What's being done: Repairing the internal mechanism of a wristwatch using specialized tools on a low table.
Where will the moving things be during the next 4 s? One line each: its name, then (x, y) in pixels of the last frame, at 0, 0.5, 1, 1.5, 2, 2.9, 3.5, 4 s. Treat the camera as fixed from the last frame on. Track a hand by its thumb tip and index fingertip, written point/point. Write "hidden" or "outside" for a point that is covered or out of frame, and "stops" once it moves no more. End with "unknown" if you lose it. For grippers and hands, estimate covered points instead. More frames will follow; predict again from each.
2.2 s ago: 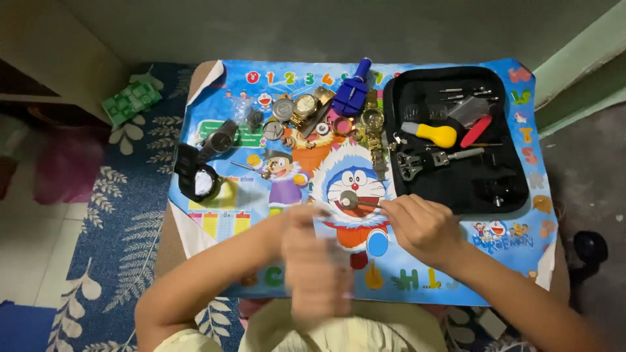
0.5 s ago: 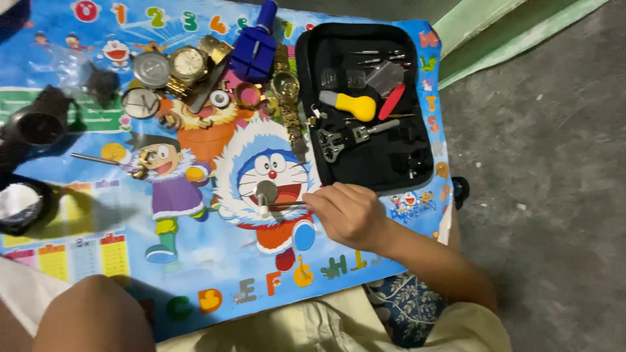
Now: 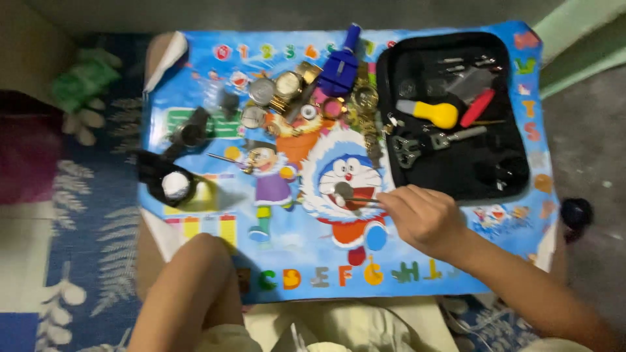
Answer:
metal tweezers: (365, 200) (359, 204) (357, 201) (356, 199) (350, 199) stops
silver wristwatch: (343, 191) (343, 191) (343, 191) (343, 191) (343, 191) (327, 201) stops
small white cotton wad: (339, 200) (333, 205) (328, 198) (327, 194) (326, 195) stops
right hand: (383, 194)/(377, 196) (375, 200)/(375, 202) (369, 198)/(371, 193) (367, 198)/(370, 191) (366, 196)/(365, 196) stops

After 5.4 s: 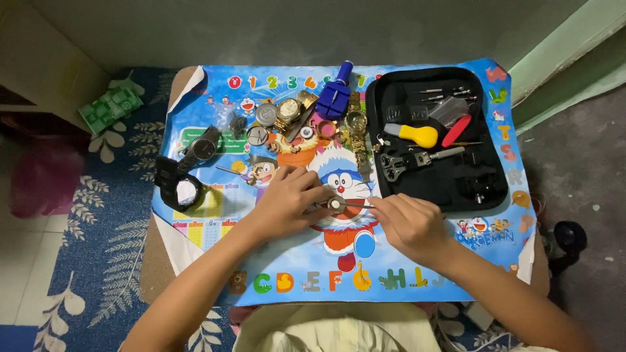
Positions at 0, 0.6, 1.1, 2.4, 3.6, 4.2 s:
metal tweezers: (358, 205) (362, 206) (361, 205) (357, 211) (368, 190) (369, 196)
small white cotton wad: (335, 204) (334, 202) (336, 202) (333, 212) (341, 186) (347, 196)
left hand: (331, 210)/(330, 197) (330, 212)/(335, 196) (331, 211)/(337, 195) (332, 208)/(337, 200) (330, 210)/(342, 180) (332, 211)/(333, 189)
right hand: (372, 204)/(370, 200) (372, 205)/(373, 195) (374, 202)/(374, 200) (368, 206)/(369, 207) (385, 190)/(389, 198) (382, 195)/(387, 196)

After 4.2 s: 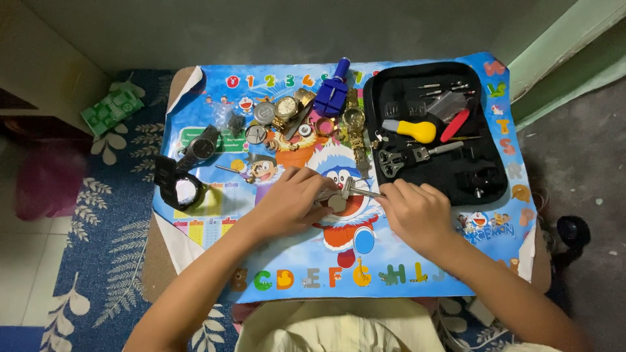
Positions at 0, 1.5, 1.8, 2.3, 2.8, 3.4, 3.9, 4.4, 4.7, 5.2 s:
metal tweezers: (368, 194) (352, 207) (353, 209) (355, 209) (357, 214) (355, 211) stops
small white cotton wad: (345, 194) (333, 208) (331, 212) (333, 208) (333, 215) (335, 211) (336, 207) (334, 210) (334, 209) (333, 204)
right hand: (380, 192)/(385, 194) (378, 206)/(361, 202) (378, 207)/(360, 205) (373, 209)/(364, 205) (365, 214)/(363, 207) (367, 214)/(364, 208) (377, 207)/(367, 205) (374, 209)/(366, 207) stops

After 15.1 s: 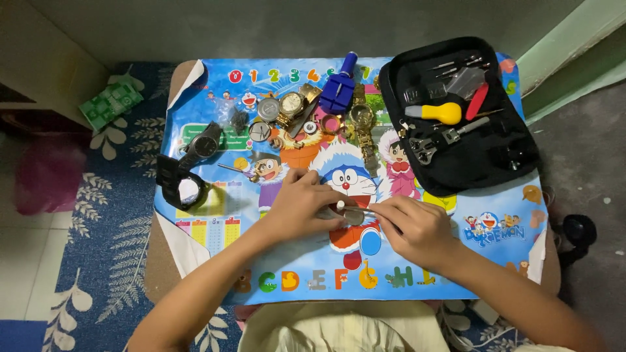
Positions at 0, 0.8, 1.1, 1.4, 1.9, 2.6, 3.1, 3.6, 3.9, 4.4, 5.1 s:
right hand: (378, 211)/(375, 209) (389, 208)/(383, 210) stops

